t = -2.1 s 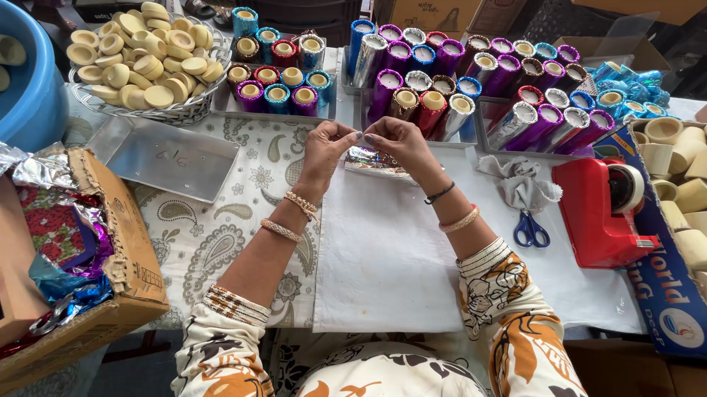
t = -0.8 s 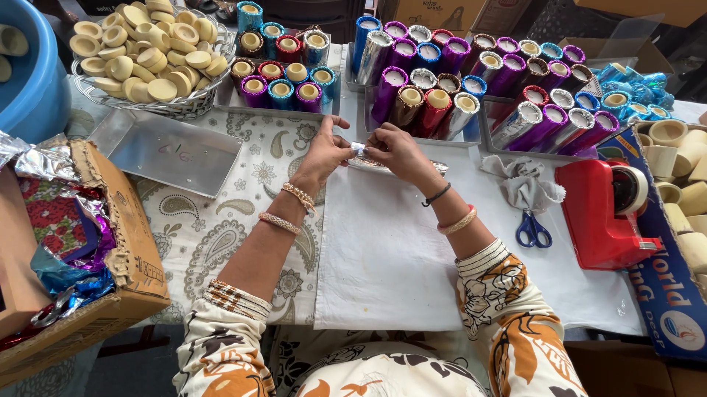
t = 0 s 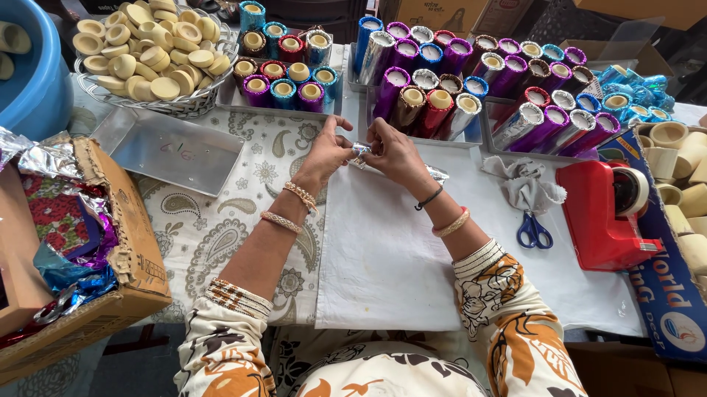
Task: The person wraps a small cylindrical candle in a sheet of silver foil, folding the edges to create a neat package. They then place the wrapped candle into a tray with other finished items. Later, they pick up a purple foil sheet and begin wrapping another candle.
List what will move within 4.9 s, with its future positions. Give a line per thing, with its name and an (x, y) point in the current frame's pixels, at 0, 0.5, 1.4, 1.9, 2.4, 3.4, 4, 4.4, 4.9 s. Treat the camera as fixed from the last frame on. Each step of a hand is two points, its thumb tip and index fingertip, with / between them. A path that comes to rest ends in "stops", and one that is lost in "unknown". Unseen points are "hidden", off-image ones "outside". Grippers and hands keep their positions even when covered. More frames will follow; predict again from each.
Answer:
silver foil-wrapped cylinder: (391, 165) (390, 167) (403, 169) (416, 157) (426, 136) (415, 167) stops
left hand: (358, 151)/(350, 127) (366, 153)/(354, 125) (357, 143)/(361, 130) (385, 169)/(398, 145) (419, 171)/(407, 136) (416, 156)/(413, 138) (419, 147)/(409, 136) (422, 146)/(410, 136) (417, 141)/(408, 134)
right hand: (363, 157)/(375, 139) (374, 148)/(378, 140) (440, 141)/(446, 138) (462, 145)/(449, 149) (419, 161)/(429, 133) (424, 175)/(428, 136) (444, 158)/(449, 134) (440, 164)/(435, 148) (425, 153)/(422, 138)

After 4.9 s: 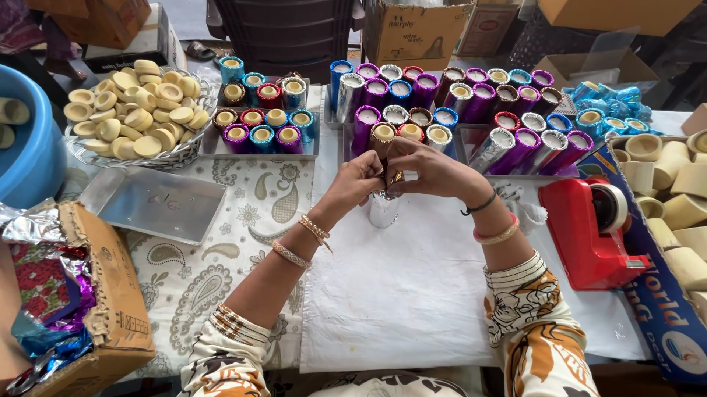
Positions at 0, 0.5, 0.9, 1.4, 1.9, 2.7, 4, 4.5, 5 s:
left hand: (386, 182)/(376, 176) (389, 180)/(377, 171) (385, 178)/(382, 172) (386, 167)/(383, 164) (387, 180)/(377, 176) (393, 189)/(396, 182) (391, 193)/(396, 186) (390, 191)/(391, 188) (379, 193)/(392, 188)
right hand: (390, 196)/(386, 182) (392, 187)/(393, 155) (393, 185)/(393, 155) (390, 184)/(388, 158) (391, 185)/(385, 164) (392, 184)/(389, 165) (407, 178)/(392, 164) (405, 183)/(390, 173) (403, 178)/(394, 161)

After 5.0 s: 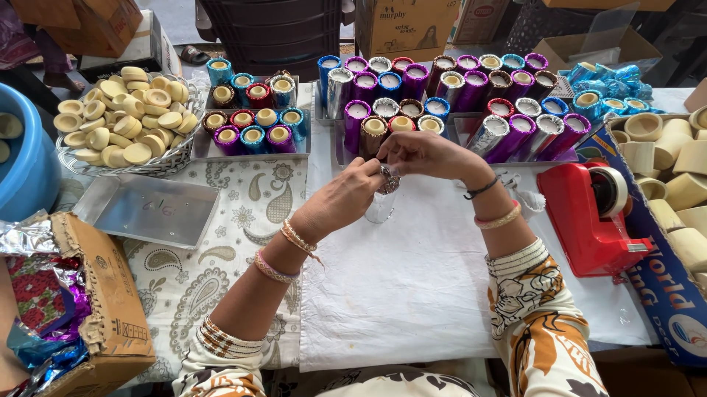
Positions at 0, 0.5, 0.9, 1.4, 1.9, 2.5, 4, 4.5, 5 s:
silver foil-wrapped cylinder: (381, 198) (381, 198) (381, 199) (381, 200) (381, 202) (379, 204) (379, 204) (379, 201) (377, 184)
left hand: (369, 190)/(382, 184) (370, 189)/(387, 181) (371, 189)/(382, 182) (369, 190)/(384, 182) (376, 186)/(385, 171) (379, 188)/(387, 183) (379, 201)/(388, 185) (375, 199)/(385, 185) (385, 187)/(379, 171)
right hand: (392, 174)/(383, 157) (394, 158)/(385, 159) (393, 175)/(386, 168) (388, 174)/(390, 167) (385, 180)/(384, 156) (387, 184)/(389, 165) (394, 205)/(391, 188) (460, 192)/(465, 183) (614, 231)/(620, 226)

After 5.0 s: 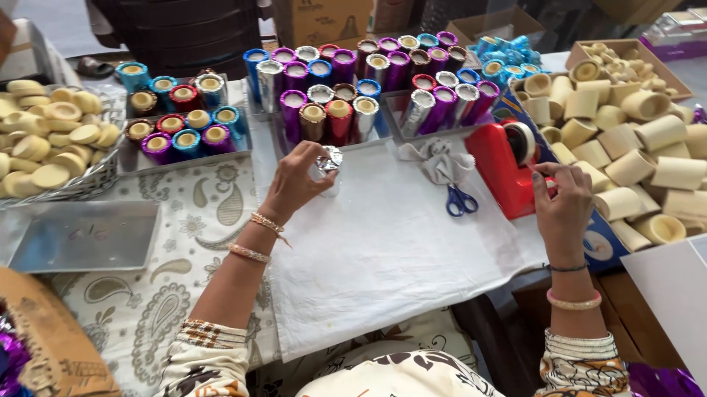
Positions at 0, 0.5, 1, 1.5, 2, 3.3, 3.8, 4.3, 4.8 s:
piece of clear tape: hidden hidden (536, 157) (549, 177) (547, 194) (337, 149) stops
right hand: (534, 176)/(538, 171) (552, 172)/(551, 171) (544, 163)/(545, 165) (553, 185)/(555, 182) (548, 193)/(548, 197) (338, 148)/(342, 150) (338, 146)/(340, 146) (335, 151)/(340, 143) (343, 151)/(342, 137)

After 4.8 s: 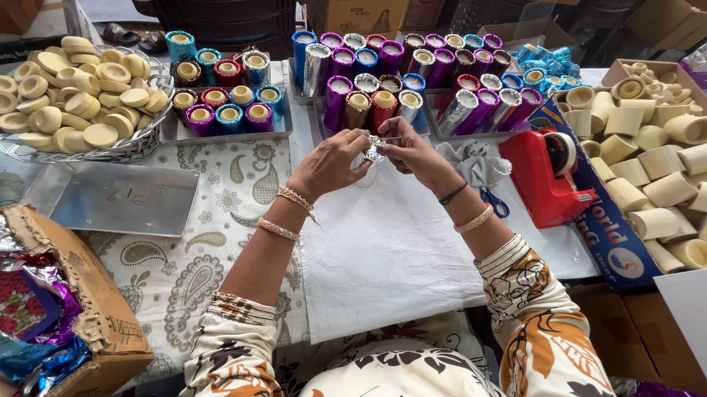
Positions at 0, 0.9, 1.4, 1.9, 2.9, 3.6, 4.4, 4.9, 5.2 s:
silver foil-wrapped cylinder: (368, 162) (366, 160) (376, 141) (366, 153) (359, 163) (372, 166) (372, 171) stops
left hand: (370, 163)/(367, 145) (363, 146)/(356, 125) (355, 143)/(352, 132) (367, 178)/(361, 157) (362, 188)/(346, 148) (373, 179)/(369, 147) (375, 181)/(370, 150) (379, 186)/(372, 142) (381, 173)/(377, 143)
right hand: (381, 145)/(380, 132) (401, 142)/(393, 146) (382, 160)/(380, 140) (385, 160)/(371, 123) (394, 153)/(376, 130) (386, 173)/(376, 155) (361, 164)/(372, 148) (407, 160)/(397, 138) (393, 176)/(375, 148)

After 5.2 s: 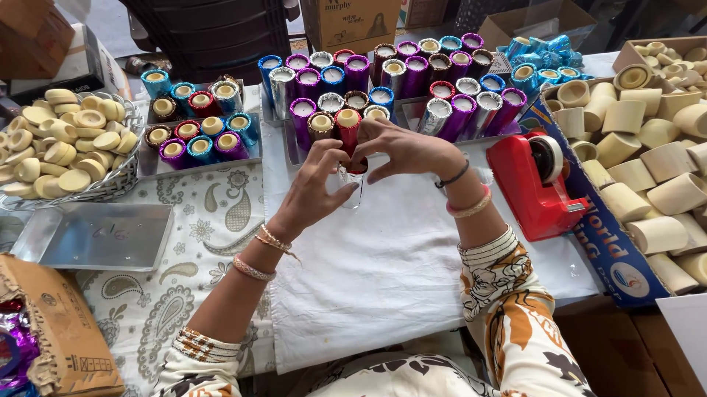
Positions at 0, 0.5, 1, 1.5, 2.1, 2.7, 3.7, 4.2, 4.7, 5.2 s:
left hand: (356, 186)/(348, 157) (351, 174)/(346, 163) (354, 177)/(349, 164) (364, 177)/(351, 169) (359, 175)/(347, 166) (343, 189)/(344, 181) (350, 189)/(355, 181) (344, 186)/(351, 181) (344, 185)/(351, 180) (335, 160)/(345, 153)
right hand: (370, 189)/(348, 162) (357, 179)/(347, 165) (359, 179)/(354, 158) (361, 179)/(365, 166) (368, 189)/(361, 179) (370, 186)/(361, 183) (366, 188)/(361, 181) (371, 181)/(359, 169) (366, 184)/(359, 179) (365, 186)/(360, 181)

